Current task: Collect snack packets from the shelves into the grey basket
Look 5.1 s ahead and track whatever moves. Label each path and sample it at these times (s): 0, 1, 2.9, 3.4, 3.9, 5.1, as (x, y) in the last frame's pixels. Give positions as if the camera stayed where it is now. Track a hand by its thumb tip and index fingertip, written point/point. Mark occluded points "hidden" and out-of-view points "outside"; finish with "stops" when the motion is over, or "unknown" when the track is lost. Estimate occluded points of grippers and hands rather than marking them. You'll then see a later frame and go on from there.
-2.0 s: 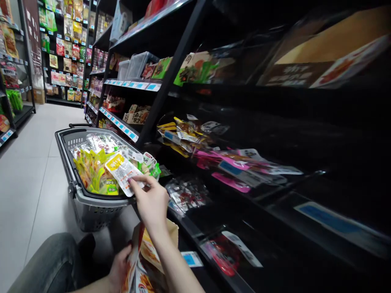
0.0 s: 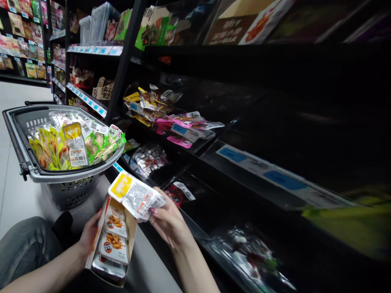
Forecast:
open cardboard snack box: (112, 239) (114, 225) hidden (126, 208) (115, 226) (115, 232)
white and yellow snack packet: (136, 196) (112, 221) (84, 158) (83, 163) stops
white and yellow snack packet: (115, 221) hidden hidden hidden (110, 215) (161, 206)
right hand: (149, 207)/(151, 199) (112, 234)/(113, 243) (92, 155)/(86, 156) (81, 165)/(78, 163) (115, 236)/(109, 224) (180, 200)/(172, 210)

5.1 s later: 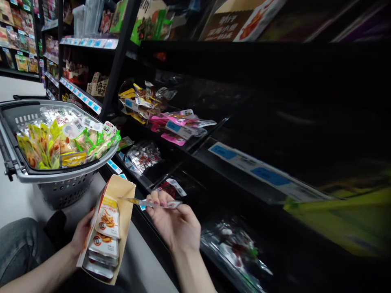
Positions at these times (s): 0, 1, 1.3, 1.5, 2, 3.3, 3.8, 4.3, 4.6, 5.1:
open cardboard snack box: (109, 230) (105, 223) (106, 224) (108, 224) (110, 220) (109, 219) (110, 218) (106, 226) (106, 227) (109, 229)
white and yellow snack packet: (154, 203) (157, 201) (178, 213) (167, 201) (89, 148) (75, 159) stops
white and yellow snack packet: (108, 216) (105, 214) (106, 215) (107, 214) (110, 213) (106, 216) (110, 219) (133, 209) (148, 203) (156, 185)
right hand: (172, 197)/(165, 207) (154, 205)/(154, 196) (157, 201)/(155, 199) (158, 199)/(153, 195) (90, 147)/(87, 153) (109, 224)/(105, 221) (123, 207)/(115, 208) unknown

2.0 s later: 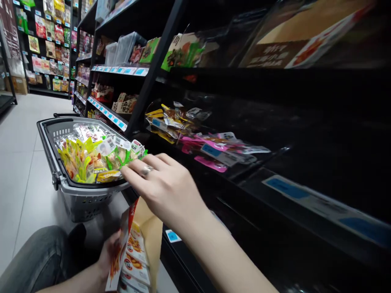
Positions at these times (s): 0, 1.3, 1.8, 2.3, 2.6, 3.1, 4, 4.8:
open cardboard snack box: (136, 247) (136, 247) (137, 245) (131, 254) (131, 254) (135, 258) stops
white and yellow snack packet: (129, 169) (108, 176) (108, 176) (108, 176) (108, 176) (108, 176) hidden hidden
white and yellow snack packet: (136, 238) (135, 243) (139, 247) (167, 241) (186, 237) (200, 219) (100, 168) (106, 174)
left hand: (123, 228)/(138, 235) (123, 230)/(140, 235) (126, 232)/(140, 238) (122, 232)/(138, 241) (122, 233)/(135, 241) (125, 232)/(141, 243) (124, 229)/(140, 238) (125, 233)/(139, 233)
right hand: (133, 170)/(125, 173) (139, 253)/(135, 249) (153, 236)/(144, 235) unknown

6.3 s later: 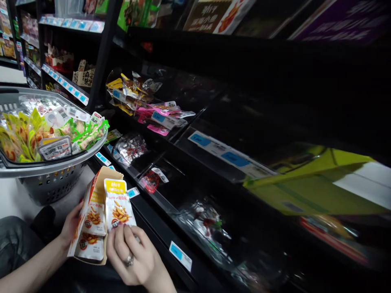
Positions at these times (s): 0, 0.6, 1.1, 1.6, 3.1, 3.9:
open cardboard snack box: (95, 216) (99, 212) (103, 210) (102, 212) (101, 222) (102, 213)
white and yellow snack packet: (119, 207) (128, 167) (72, 143) (69, 149) (48, 147) (54, 151)
right hand: (116, 238)/(111, 233) (116, 176)/(116, 172) (92, 135)/(85, 145) (81, 140)/(80, 147) (41, 155)/(42, 138) (47, 157)/(50, 148)

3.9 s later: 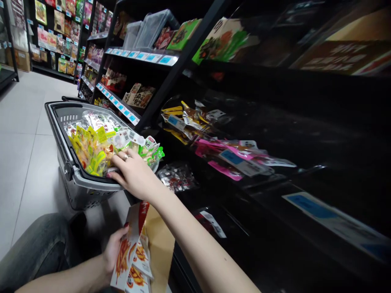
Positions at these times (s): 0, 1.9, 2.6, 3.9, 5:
open cardboard snack box: (144, 249) (140, 240) (130, 240) (142, 243) (143, 260)
white and yellow snack packet: (142, 254) (170, 243) (217, 272) (127, 169) (124, 169)
white and yellow snack packet: hidden (133, 257) (124, 253) (135, 260) (133, 283)
left hand: (128, 224)/(147, 235) (130, 224)/(143, 236) (124, 223)/(137, 235) (128, 222)/(145, 232) (130, 234)/(141, 239)
right hand: (108, 173)/(110, 164) (180, 250)/(172, 242) outside (140, 167)/(135, 173) (136, 261)/(135, 249)

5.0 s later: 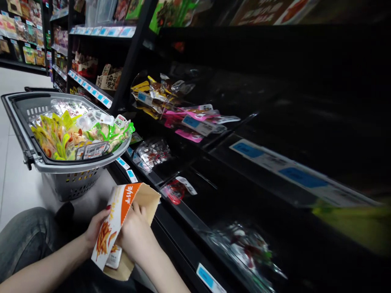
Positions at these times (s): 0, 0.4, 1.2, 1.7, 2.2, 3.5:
white and yellow snack packet: (116, 248) (172, 243) (150, 214) (111, 142) (94, 152) (91, 151)
white and yellow snack packet: hidden (113, 246) (113, 245) (116, 241) hidden (149, 236)
right hand: (117, 230)/(116, 221) (189, 209)/(192, 225) (171, 207)/(169, 205) (134, 135)/(118, 141) (99, 145)/(93, 152) (157, 214)/(155, 211)

